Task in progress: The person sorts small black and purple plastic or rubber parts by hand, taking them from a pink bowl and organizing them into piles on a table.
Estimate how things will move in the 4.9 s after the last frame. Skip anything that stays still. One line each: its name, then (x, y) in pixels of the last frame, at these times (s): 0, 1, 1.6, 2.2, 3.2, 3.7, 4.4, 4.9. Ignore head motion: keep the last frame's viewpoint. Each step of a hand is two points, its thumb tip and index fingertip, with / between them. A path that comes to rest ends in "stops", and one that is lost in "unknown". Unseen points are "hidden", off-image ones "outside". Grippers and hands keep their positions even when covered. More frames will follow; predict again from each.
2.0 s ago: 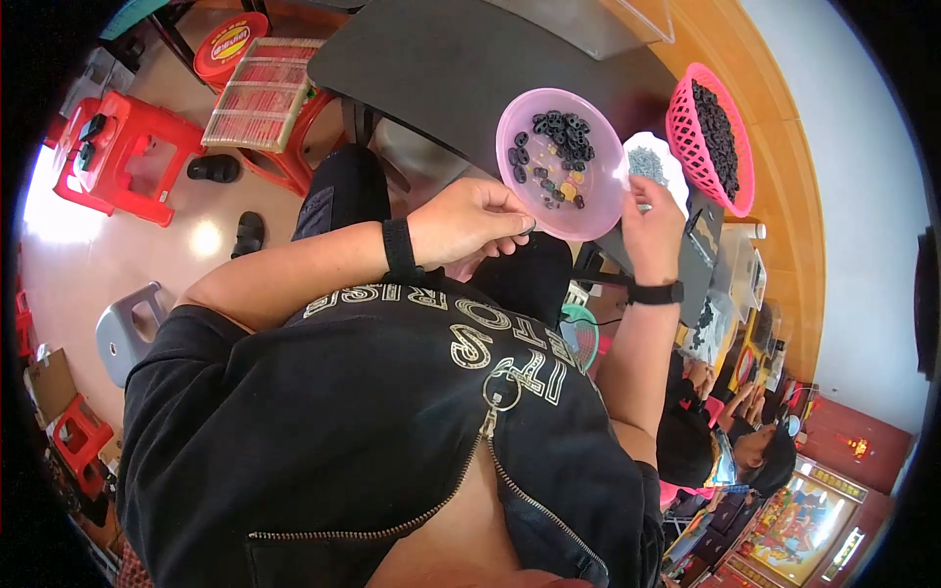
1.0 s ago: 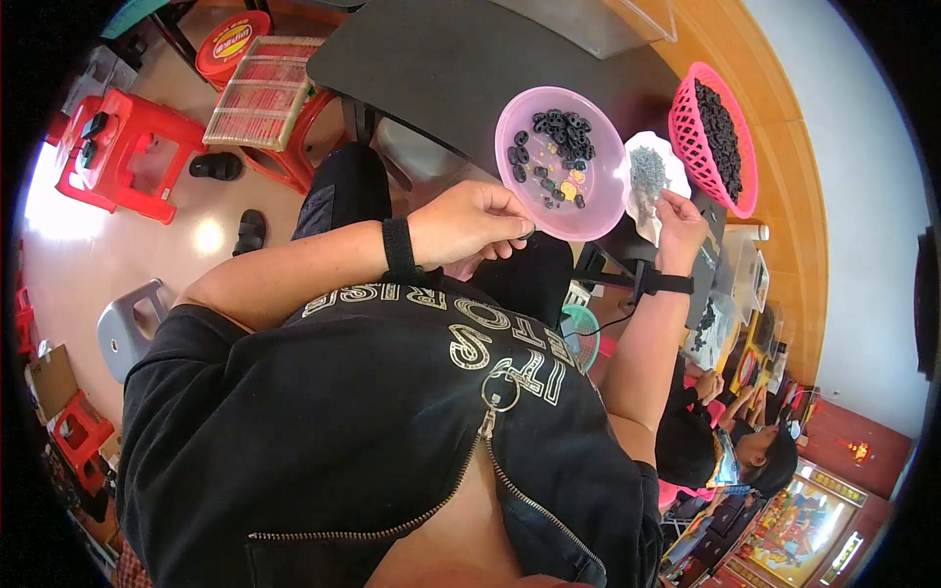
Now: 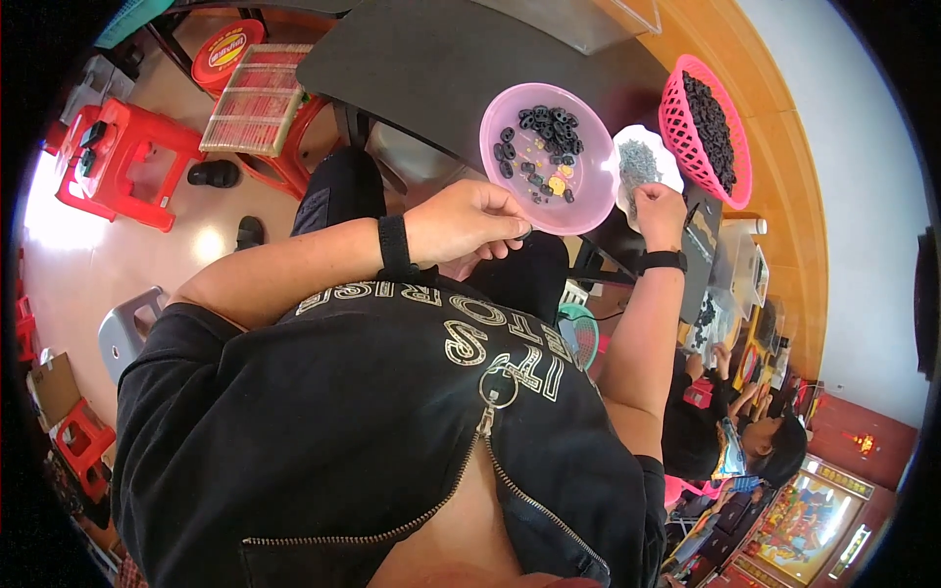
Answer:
right hand: (640, 190)/(642, 191) (643, 195)/(643, 185) (559, 234)/(555, 229) (576, 190)/(572, 182) (553, 189)/(556, 185) (532, 231)/(536, 222) (550, 226)/(548, 215) (546, 237)/(544, 227)

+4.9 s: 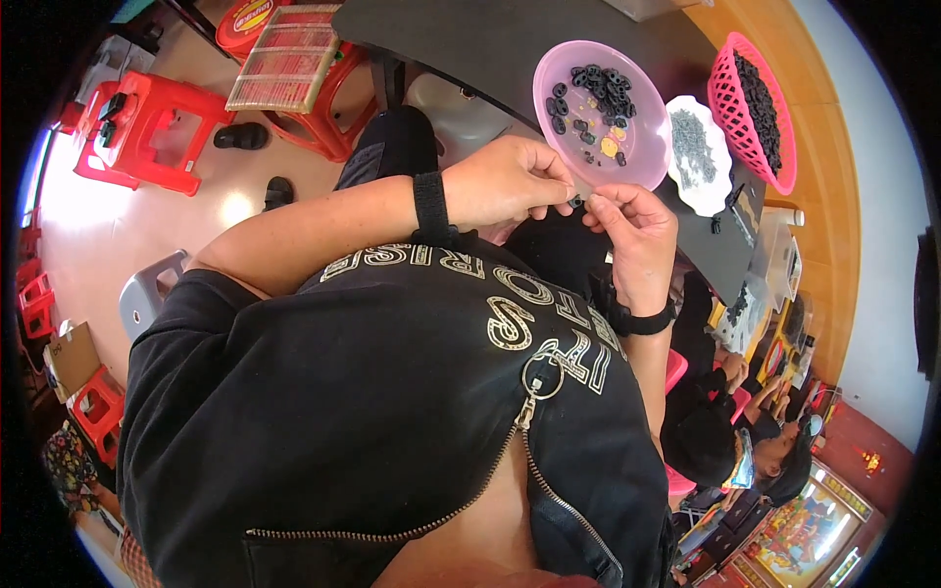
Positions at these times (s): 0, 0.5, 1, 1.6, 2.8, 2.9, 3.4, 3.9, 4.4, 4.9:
small black plastic insert: (576, 201) (577, 213) (570, 217) (578, 175) (572, 190) (572, 191) (573, 193) (575, 191) (578, 195) (587, 194)
black oval plastic ring: hidden hidden hidden hidden (612, 184) (609, 184) (598, 187) (586, 188) (595, 187) (597, 187)
left hand: (571, 191)/(569, 198) (570, 204)/(566, 210) (565, 209)/(561, 211) (571, 161)/(576, 169) (575, 175)/(575, 180) (575, 182)/(572, 185) (568, 195)/(572, 185) (570, 192)/(575, 184) (579, 189)/(572, 192) (579, 193)/(575, 198)
right hand: (597, 199)/(595, 189) (591, 203)/(585, 202) (580, 206)/(577, 210) (586, 197)/(587, 186) (620, 191)/(618, 170) (621, 191)/(615, 170) (608, 192)/(605, 173) (595, 193)/(593, 175) (605, 191)/(606, 171) (603, 195)/(599, 173)

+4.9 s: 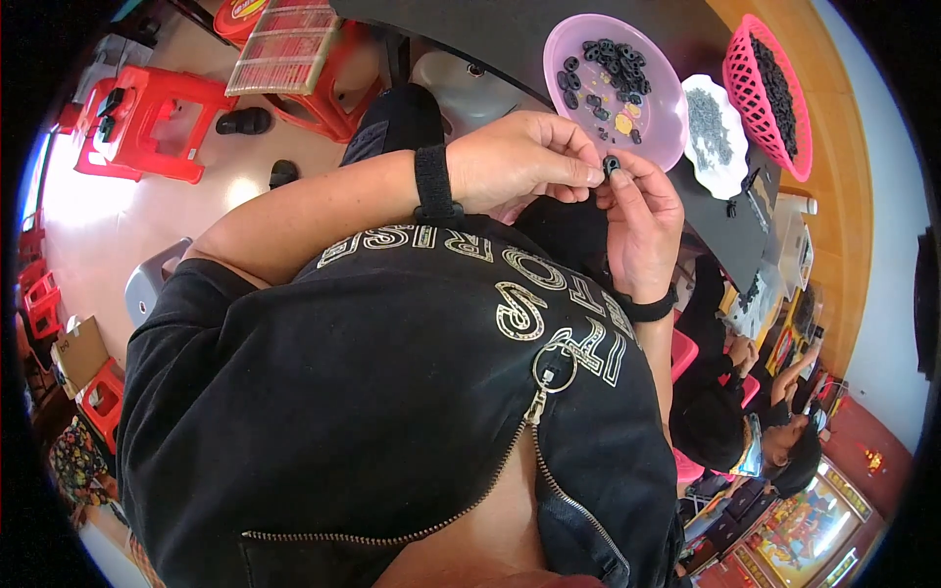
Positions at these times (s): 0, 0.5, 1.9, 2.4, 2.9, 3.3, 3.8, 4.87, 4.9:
black oval plastic ring: (612, 165) (606, 170) (597, 161) (605, 167) (597, 176) (596, 180) (594, 188) hidden hidden
left hand: (593, 171)/(589, 176) (585, 184)/(580, 171) (581, 172)/(585, 154) (594, 158)/(593, 157) (591, 165)/(589, 173) (591, 169)/(586, 179) (587, 176)/(581, 188) (572, 148)/(575, 156) (571, 147)/(575, 156)
right hand: (618, 173)/(614, 150) (615, 174)/(617, 155) (581, 186)/(596, 146) (585, 184)/(605, 146) (578, 185)/(595, 152) (581, 184)/(595, 158) (581, 190)/(591, 168) (718, 140)/(721, 131) (716, 142)/(716, 132)

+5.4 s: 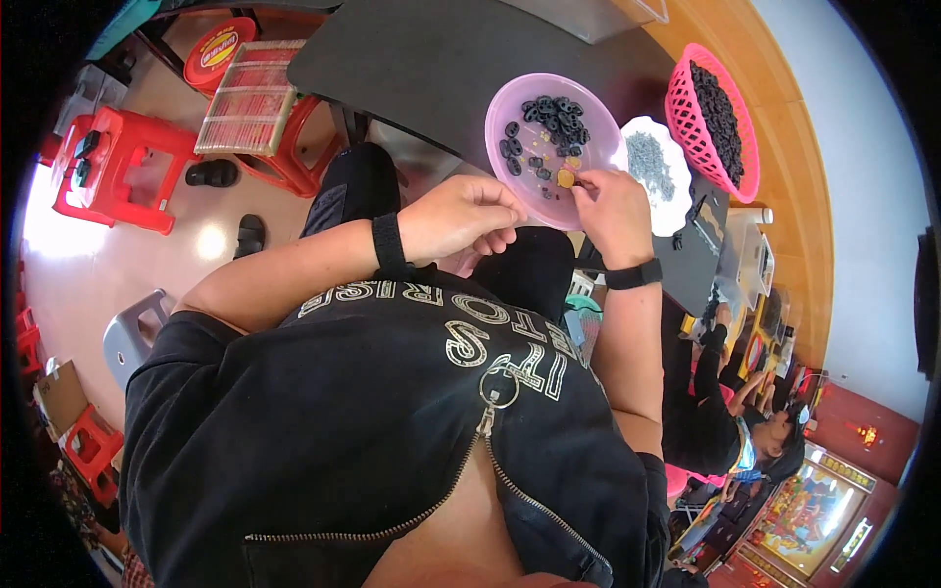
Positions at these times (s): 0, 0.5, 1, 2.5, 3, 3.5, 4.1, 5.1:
left hand: (514, 214)/(519, 222) (513, 209)/(516, 218) (533, 222)/(523, 227) (528, 219)/(521, 224) (527, 213)/(524, 218) (531, 226)/(531, 226) (525, 237)/(526, 236) (507, 221)/(508, 222)
right hand: (584, 186)/(588, 180) (568, 193)/(568, 183) (540, 229)/(544, 220) (662, 203)/(659, 205) (633, 203)/(637, 199) (555, 230)/(553, 221) (550, 232)/(545, 229) (545, 169)/(545, 168)

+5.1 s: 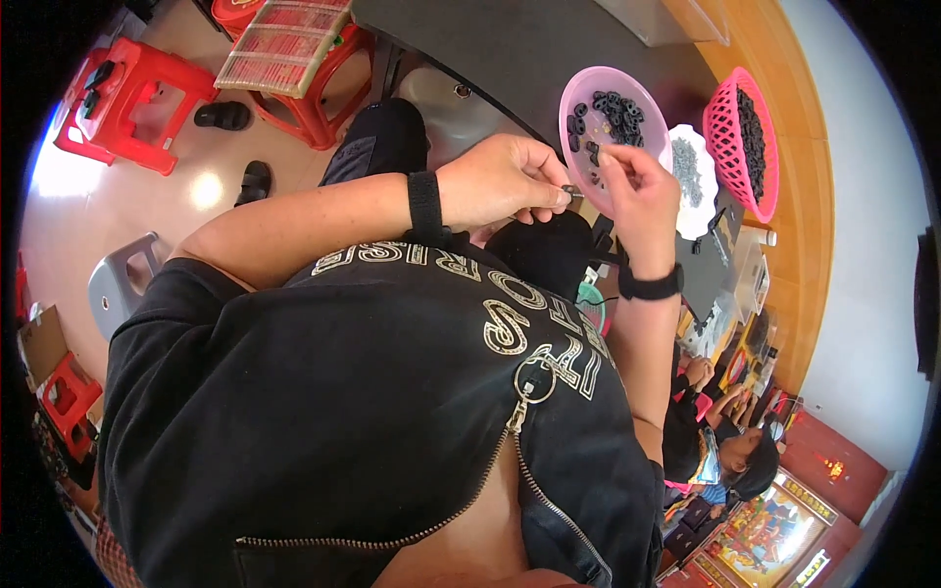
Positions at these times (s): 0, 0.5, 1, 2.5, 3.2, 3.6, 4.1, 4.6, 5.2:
small black plastic insert: (570, 190) (565, 190) (565, 187) hidden (586, 194) stops
right hand: (602, 155)/(600, 153) (578, 139)/(582, 128) (596, 143)/(601, 137) (621, 194)/(620, 189) (606, 196)/(606, 186) (603, 197)/(605, 186) (596, 201)/(601, 184) stops

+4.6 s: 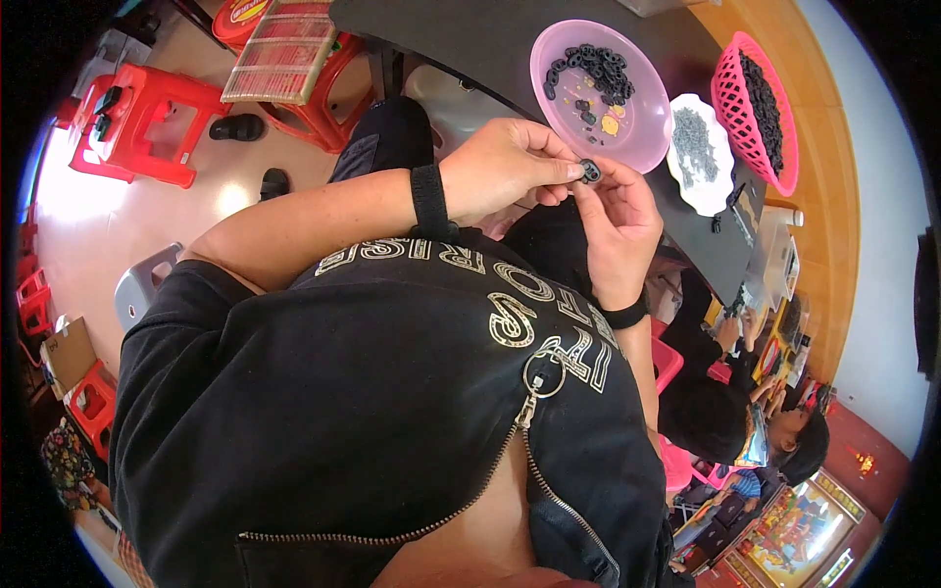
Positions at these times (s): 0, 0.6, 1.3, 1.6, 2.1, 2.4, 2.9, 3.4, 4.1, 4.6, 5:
black oval plastic ring: (591, 171) (590, 169) (591, 168) (593, 170) (590, 173) (582, 176) (592, 182) (584, 190) stops
left hand: (575, 168)/(575, 172) (573, 162)/(574, 169) (574, 161)/(576, 165) (575, 163)/(576, 169) (581, 162)/(587, 167) (574, 163)/(578, 168) (579, 173)/(577, 181) (576, 187)/(571, 196) (585, 181)/(575, 193) stops
right hand: (583, 185)/(595, 160) (589, 183)/(597, 162) (594, 177)/(598, 159) (601, 179)/(603, 160) (593, 183)/(596, 163) (566, 193)/(592, 154) (574, 195)/(596, 158) (570, 208)/(584, 166) stops

